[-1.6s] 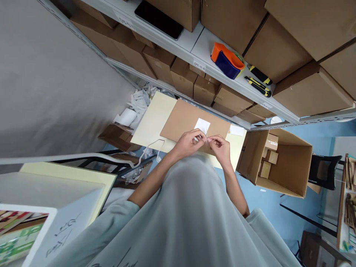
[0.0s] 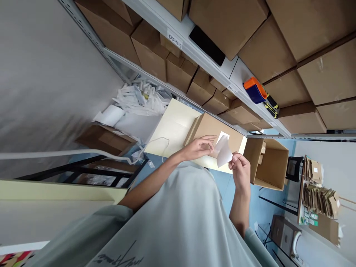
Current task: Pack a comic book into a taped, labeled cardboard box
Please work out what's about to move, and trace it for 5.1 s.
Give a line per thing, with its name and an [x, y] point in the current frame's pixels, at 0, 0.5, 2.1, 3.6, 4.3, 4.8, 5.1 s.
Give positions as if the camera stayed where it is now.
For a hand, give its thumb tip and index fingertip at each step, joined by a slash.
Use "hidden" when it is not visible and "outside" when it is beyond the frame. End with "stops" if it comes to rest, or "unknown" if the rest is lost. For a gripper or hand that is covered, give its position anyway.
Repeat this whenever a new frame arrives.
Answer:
white shipping label: [223, 151] [219, 155] [227, 161] [239, 160] [223, 156] [225, 146] [222, 144]
left hand: [216, 153]/[213, 154] [216, 151]/[214, 152] [149, 43]/[144, 50] [243, 163]/[234, 164] [228, 157]/[224, 156] [221, 145]/[218, 147] [218, 143]/[217, 145]
right hand: [233, 156]/[231, 162] [228, 154]/[227, 161] [237, 166]/[234, 171] [243, 160]/[240, 162] [230, 167]/[228, 168] [231, 150]/[229, 151] [228, 147]/[226, 148]

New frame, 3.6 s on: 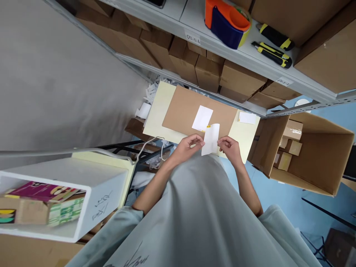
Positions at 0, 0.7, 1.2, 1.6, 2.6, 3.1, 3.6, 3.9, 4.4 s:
white shipping label: [211, 139] [183, 134] [198, 122] [201, 121] stops
left hand: [207, 143]/[202, 145] [189, 135]/[189, 134] [192, 122]/[191, 124] [195, 120]/[195, 123] [195, 118]/[195, 122] [194, 118]/[195, 118] [198, 126]/[201, 112] [197, 127]/[201, 111] [201, 122]/[202, 108]
right hand: [216, 140]/[218, 143] [192, 147]/[190, 149] [206, 127]/[207, 130] [209, 125]/[208, 127] [211, 125]/[208, 126] [211, 124]/[210, 126] [201, 126]/[208, 115] [205, 124]/[211, 113] [200, 130]/[209, 118]

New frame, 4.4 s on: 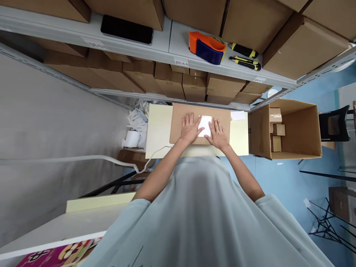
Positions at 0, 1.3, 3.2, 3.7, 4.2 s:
taped brown cardboard box: [200, 124] [200, 125] [292, 200] [319, 183] [331, 157]
left hand: [203, 128]/[200, 116] [184, 134]/[177, 127] [287, 199]/[286, 182] [315, 184]/[309, 168] [320, 154]/[310, 141]
right hand: [204, 135]/[209, 122] [207, 134]/[207, 124] [317, 219]/[313, 215] [339, 199]/[330, 196] outside/[355, 173]

